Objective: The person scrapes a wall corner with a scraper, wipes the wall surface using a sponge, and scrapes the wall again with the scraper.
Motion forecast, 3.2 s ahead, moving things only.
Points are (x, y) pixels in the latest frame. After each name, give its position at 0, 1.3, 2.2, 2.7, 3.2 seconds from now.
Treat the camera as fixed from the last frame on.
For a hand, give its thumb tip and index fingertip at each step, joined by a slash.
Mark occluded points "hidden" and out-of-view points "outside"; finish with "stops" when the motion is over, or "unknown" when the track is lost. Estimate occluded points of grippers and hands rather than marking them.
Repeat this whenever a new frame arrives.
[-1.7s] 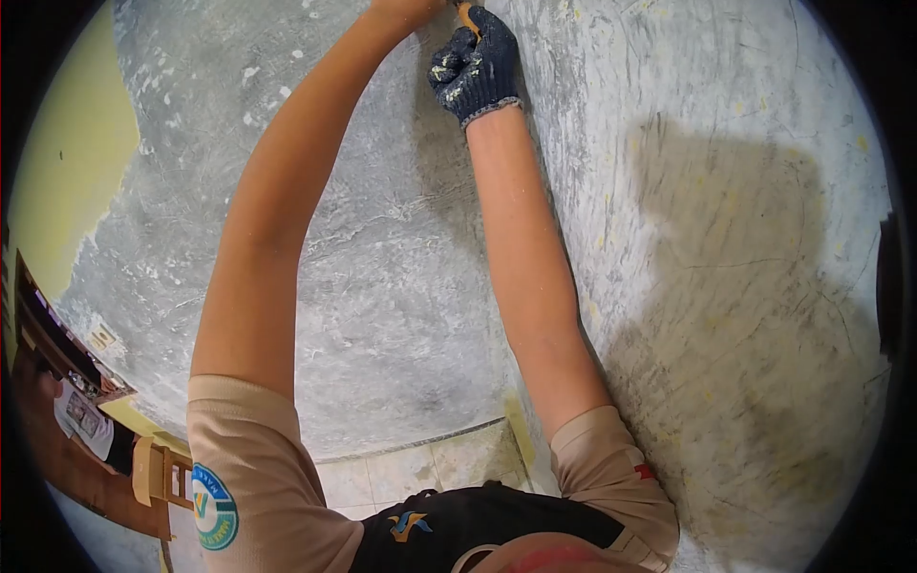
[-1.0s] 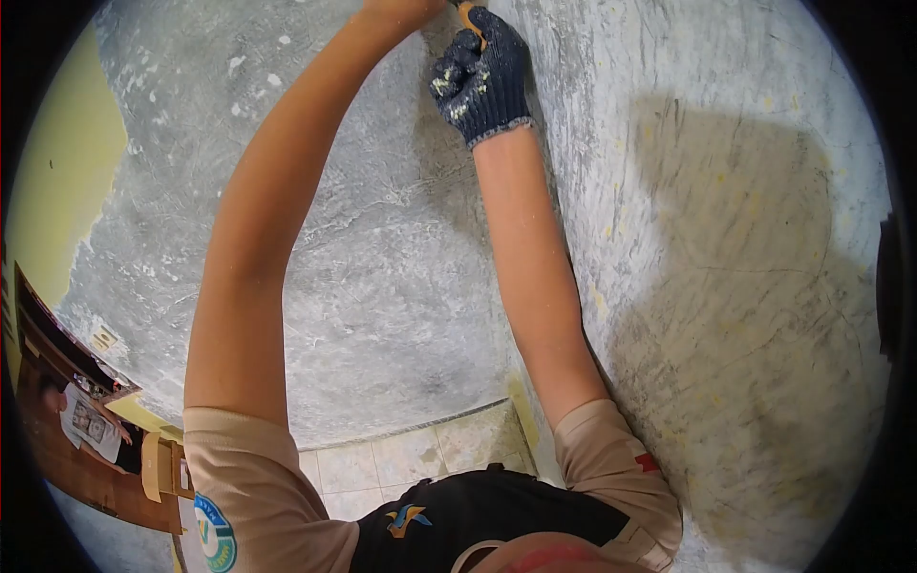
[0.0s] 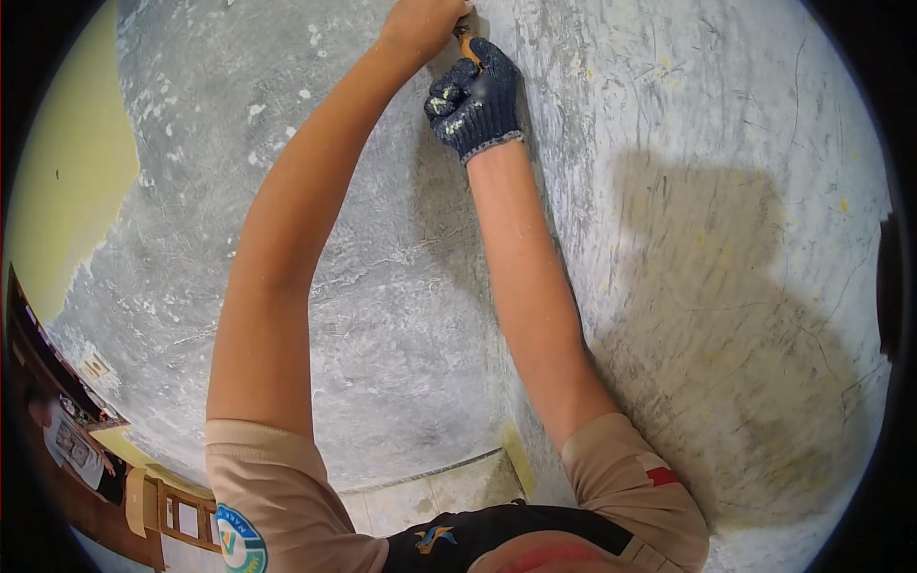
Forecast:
metal scraper with orange handle: (463, 32) (463, 20) (453, 15) (464, 25) (470, 44)
left hand: (449, 20)/(447, 20) (456, 6)/(448, 8) outside (446, 5)/(446, 3) (454, 23)/(453, 20)
right hand: (475, 44)/(488, 80) (481, 23)/(490, 59) (468, 9)/(465, 43) (482, 25)/(492, 66) (486, 43)/(488, 73)

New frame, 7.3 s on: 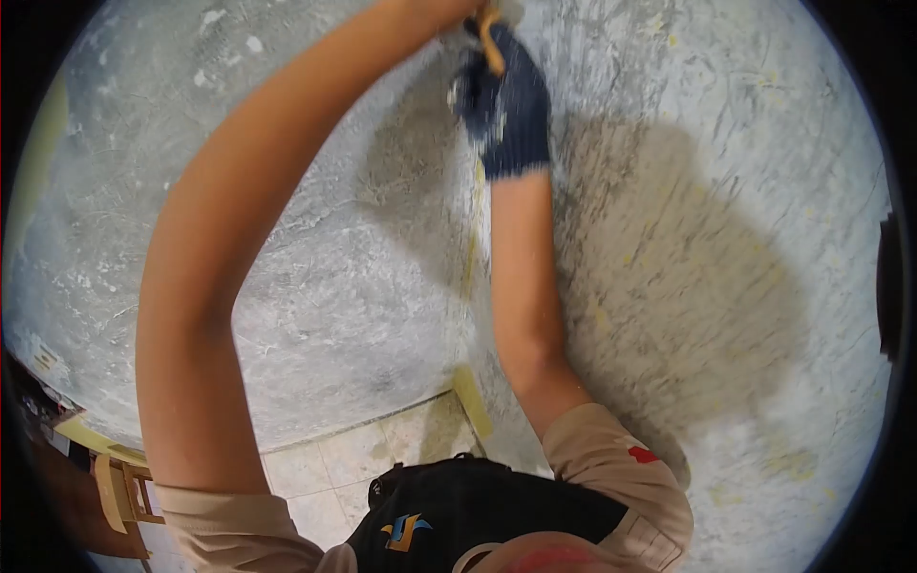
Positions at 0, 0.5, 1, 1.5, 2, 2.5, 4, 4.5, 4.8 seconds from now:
metal scraper with orange handle: (484, 21) (465, 395) (504, 163) (492, 95) (502, 42) (503, 34) (476, 72) (457, 275) (458, 249)
left hand: outside (373, 387)/(370, 364) (471, 238)/(458, 140) (513, 119)/(491, 70) (547, 71)/(506, 24) (554, 53)/(523, 7) (354, 408)/(365, 399) (393, 371)/(394, 318) (450, 298)/(455, 243)
right hand: (501, 31)/(484, 47) (461, 399)/(462, 402) (551, 230)/(546, 202) (471, 144)/(499, 119) (465, 100)/(496, 66) (470, 82)/(498, 57) (465, 105)/(489, 77) (449, 295)/(448, 285) (467, 274)/(474, 250)

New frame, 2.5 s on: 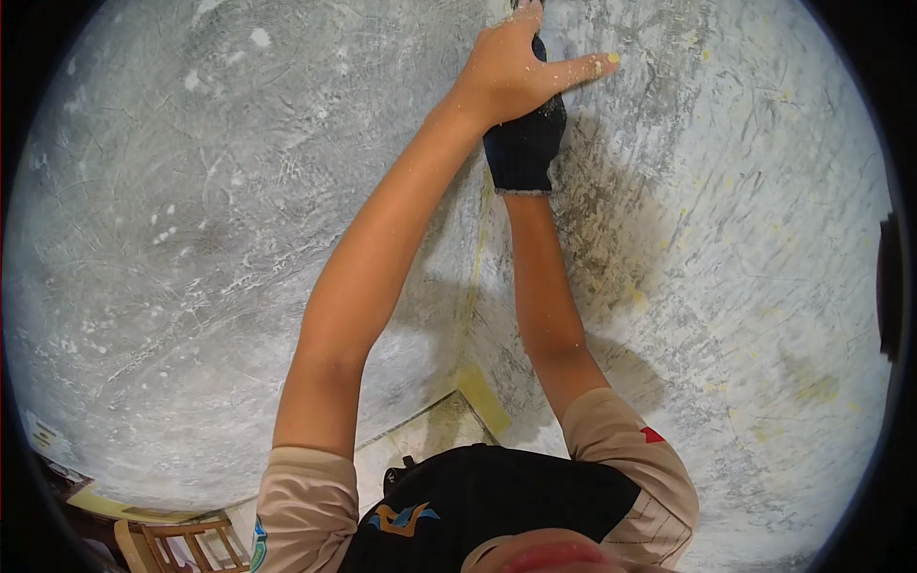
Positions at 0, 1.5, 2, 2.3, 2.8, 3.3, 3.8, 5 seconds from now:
metal scraper with orange handle: (533, 34) (513, 72) (477, 277) (477, 251) (479, 243) (482, 239) stops
left hand: (601, 58)/(553, 9) (382, 428)/(388, 416) (435, 385)/(427, 331) (489, 302)/(487, 245) (478, 243)/(504, 221) (473, 234)/(491, 218) (475, 234)/(491, 215) (476, 222)/(491, 205)
right hand: (493, 81)/(518, 56) (501, 106)/(528, 77) (473, 298)/(468, 288) (481, 275)/(483, 250) (481, 252)/(474, 263) (490, 252)/(482, 247) stops

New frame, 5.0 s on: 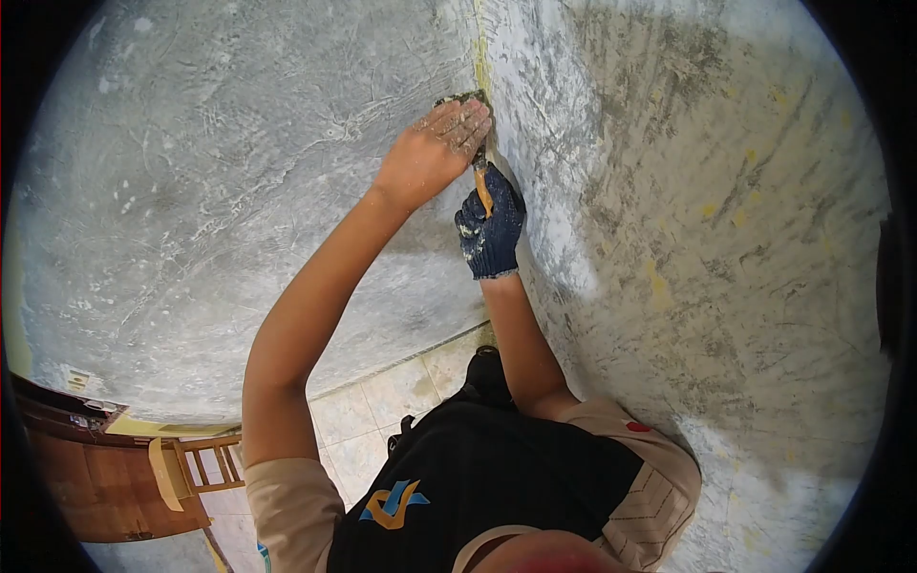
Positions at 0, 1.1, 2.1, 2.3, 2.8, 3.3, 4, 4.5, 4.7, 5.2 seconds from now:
metal scraper with orange handle: (476, 155) (478, 154) (476, 143) (480, 145) (479, 147) (477, 148) (483, 156) (479, 151) (480, 140) (479, 134)
left hand: (464, 143)/(485, 122) (465, 141)/(487, 120) (463, 130)/(484, 106) (462, 133)/(485, 109) (463, 136)/(485, 113) (463, 133)/(483, 112) (464, 138)/(486, 115) (461, 132)/(484, 108) (459, 125)/(483, 99) (463, 122)/(484, 96)
right hand: (489, 174)/(480, 175) (508, 182)/(487, 184) (504, 169)/(491, 199) (516, 174)/(496, 205) (506, 179)/(490, 197) (505, 180)/(496, 215) (513, 179)/(506, 219) (510, 178)/(495, 204) (512, 168)/(502, 204) (510, 161)/(500, 205)

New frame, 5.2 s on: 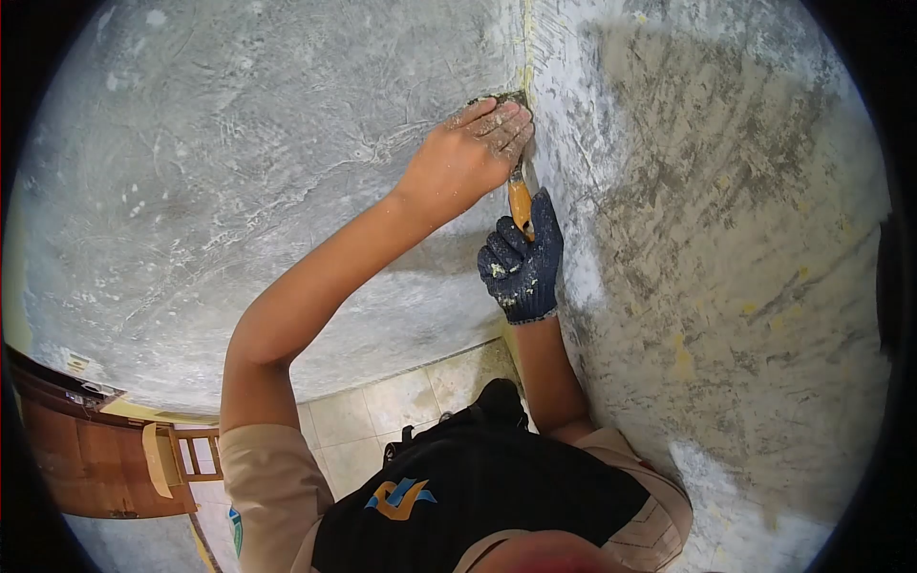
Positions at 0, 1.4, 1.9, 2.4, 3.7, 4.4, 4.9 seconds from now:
metal scraper with orange handle: (514, 169) (512, 184) (515, 189) (514, 194) (514, 192) (513, 202) (513, 186)
left hand: (500, 155)/(525, 130) (502, 172)/(530, 150) (501, 177)/(527, 153) (500, 173)/(525, 152) (508, 172)/(522, 150) (496, 184)/(520, 162) (497, 168)/(524, 145)
right hand: (543, 199)/(529, 244) (542, 217)/(532, 260) (542, 215)/(536, 261) (542, 218)/(536, 264) (544, 215)/(536, 263) (540, 222)/(527, 255) (541, 215)/(520, 228)

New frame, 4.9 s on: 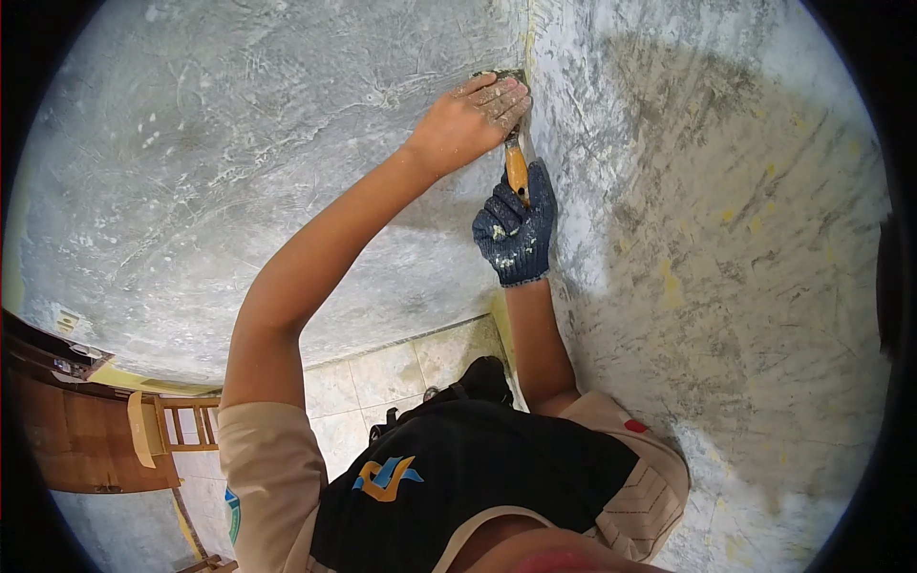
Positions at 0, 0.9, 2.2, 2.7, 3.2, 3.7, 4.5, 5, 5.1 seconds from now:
metal scraper with orange handle: (512, 139) (514, 138) (511, 140) (511, 149) (507, 157) (498, 203) (515, 154) (500, 141) (502, 136)
left hand: (497, 122)/(524, 103) (501, 120)/(525, 99) (504, 125)/(520, 103) (506, 134)/(517, 112) (497, 137)/(519, 120) (471, 215)/(476, 173) (515, 176)/(513, 114) (514, 184)/(520, 121) (518, 179)/(520, 111)
right hand: (536, 168)/(516, 176) (537, 162)/(522, 179) (533, 165)/(515, 173) (531, 174)/(515, 181) (535, 188)/(501, 181) (496, 243)/(506, 226) (523, 189)/(525, 164) unknown

